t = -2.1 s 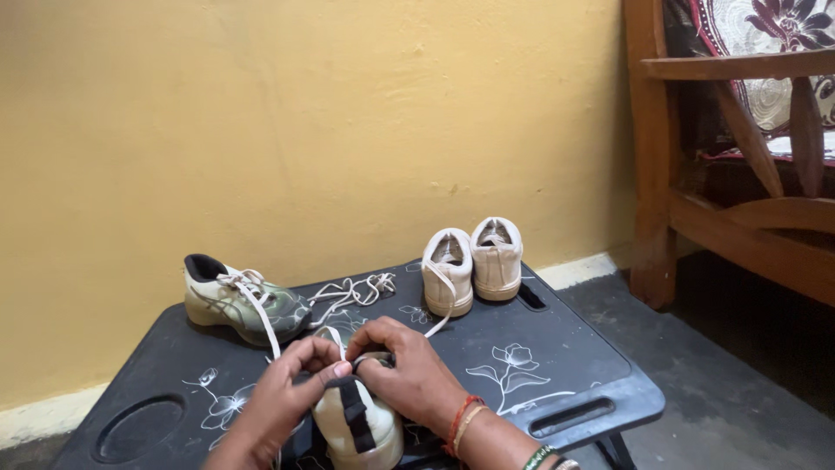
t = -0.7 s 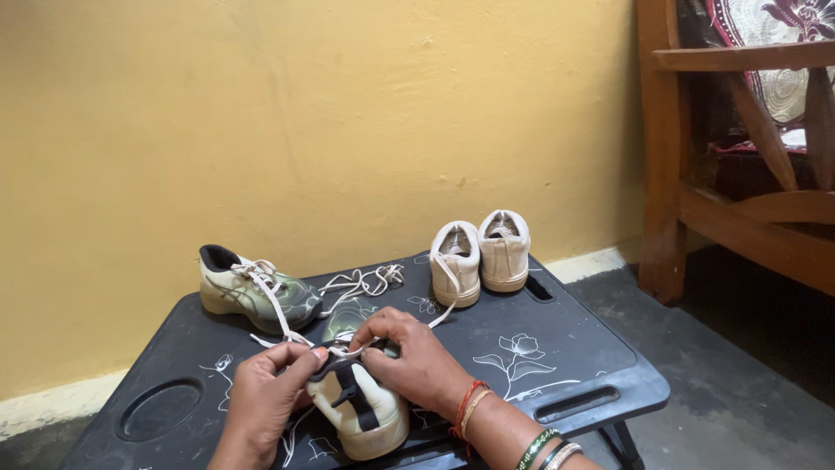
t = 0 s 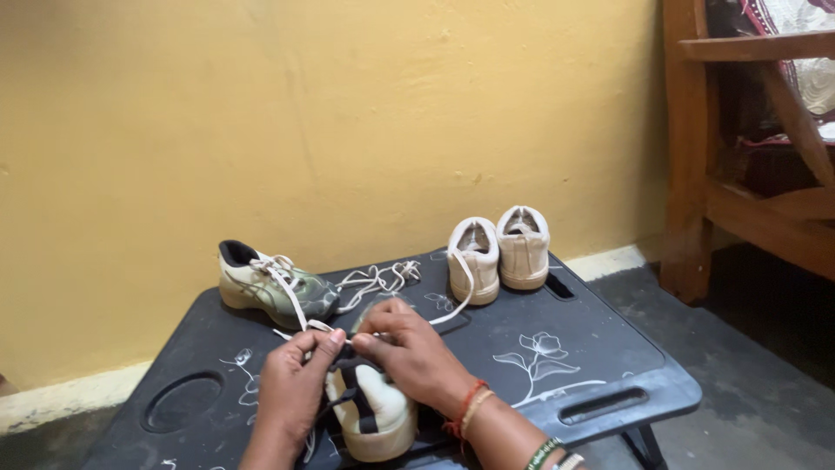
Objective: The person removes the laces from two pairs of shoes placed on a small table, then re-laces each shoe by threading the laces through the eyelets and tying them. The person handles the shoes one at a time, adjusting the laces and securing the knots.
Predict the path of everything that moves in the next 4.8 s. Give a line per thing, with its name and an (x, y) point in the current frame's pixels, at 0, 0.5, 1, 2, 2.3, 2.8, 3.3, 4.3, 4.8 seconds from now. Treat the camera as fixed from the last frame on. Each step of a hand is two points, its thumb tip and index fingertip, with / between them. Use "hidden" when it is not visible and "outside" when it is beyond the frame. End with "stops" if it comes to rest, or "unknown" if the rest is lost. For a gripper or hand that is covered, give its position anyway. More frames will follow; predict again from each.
green and white sneaker: (372, 392) (375, 371) (365, 351) (357, 372) (351, 386) (352, 392) (354, 394) (353, 393) (353, 387)
left hand: (339, 334)/(345, 351) (336, 329)/(339, 344) (336, 331)/(336, 339) (335, 327)/(336, 350) (327, 325)/(331, 349) (325, 328)/(329, 349) (327, 326)/(332, 348) (325, 324)/(328, 347) (317, 321)/(319, 343)
right hand: (355, 343)/(361, 347) (374, 313)/(366, 328) (365, 340)/(376, 337) (354, 345)/(360, 340) (346, 340)/(351, 334) (341, 350)/(352, 337) (349, 352)/(347, 338) (345, 343)/(346, 337) (338, 338)/(349, 334)

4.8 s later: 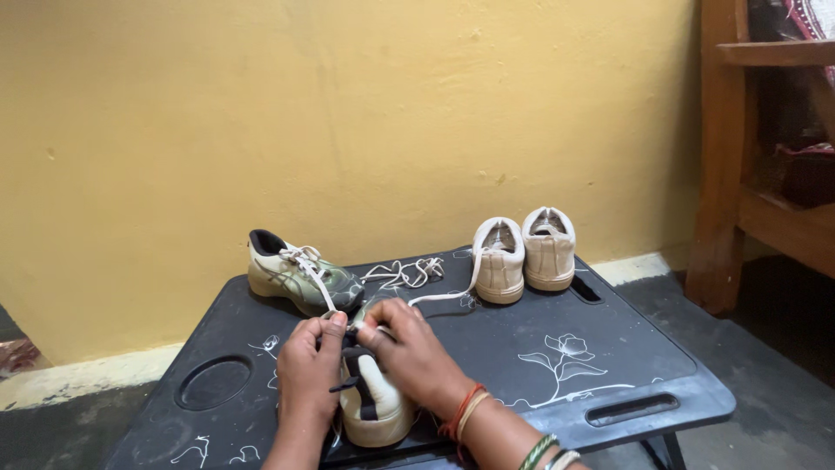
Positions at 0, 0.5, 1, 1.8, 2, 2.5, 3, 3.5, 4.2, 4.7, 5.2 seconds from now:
green and white sneaker: (373, 381) (369, 381) (372, 387) (372, 378) (373, 379) (374, 370) (374, 361) (379, 361) (379, 360) (376, 363) (376, 368)
white shoelace: (356, 329) (349, 328) (351, 325) (357, 316) (365, 313) (390, 301) (381, 317) (390, 307) (363, 296) (360, 303) (364, 316)
left hand: (340, 314)/(340, 336) (336, 312)/(336, 338) (343, 317)/(340, 339) (334, 317)/(333, 332) (334, 315)/(333, 336) (325, 313)/(323, 337) (333, 310)/(332, 338) (348, 316)/(350, 331) (341, 316)/(350, 328) stops
right hand: (361, 332)/(372, 328) (359, 336)/(359, 338) (350, 327)/(352, 340) (339, 320)/(350, 342) (341, 312)/(337, 332) (434, 276)/(413, 296) (405, 276)/(389, 291) (406, 275)/(410, 304) (407, 303)/(391, 297) (375, 308)/(371, 306) (376, 324)/(384, 322)

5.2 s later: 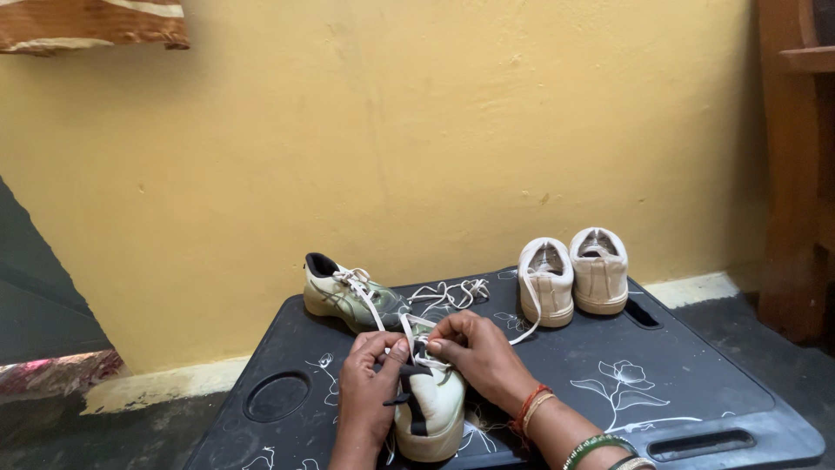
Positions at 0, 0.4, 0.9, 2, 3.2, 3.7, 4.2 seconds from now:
green and white sneaker: (431, 392) (428, 396) (428, 397) (431, 401) (464, 374) (487, 385) (482, 338)
white shoelace: (417, 339) (414, 341) (413, 343) (427, 344) (462, 340) (468, 348) (515, 292)
left hand: (405, 342)/(407, 347) (406, 344)/(406, 350) (405, 347)/(404, 352) (408, 345)/(406, 358) (450, 345)/(448, 333) (450, 339)/(450, 327) (453, 286)/(450, 276)
right hand: (430, 348)/(436, 346) (423, 350)/(430, 352) (423, 354)/(433, 348) (444, 322)/(443, 316) (491, 315)/(483, 331) (479, 344)/(500, 363) (535, 256)/(551, 276)

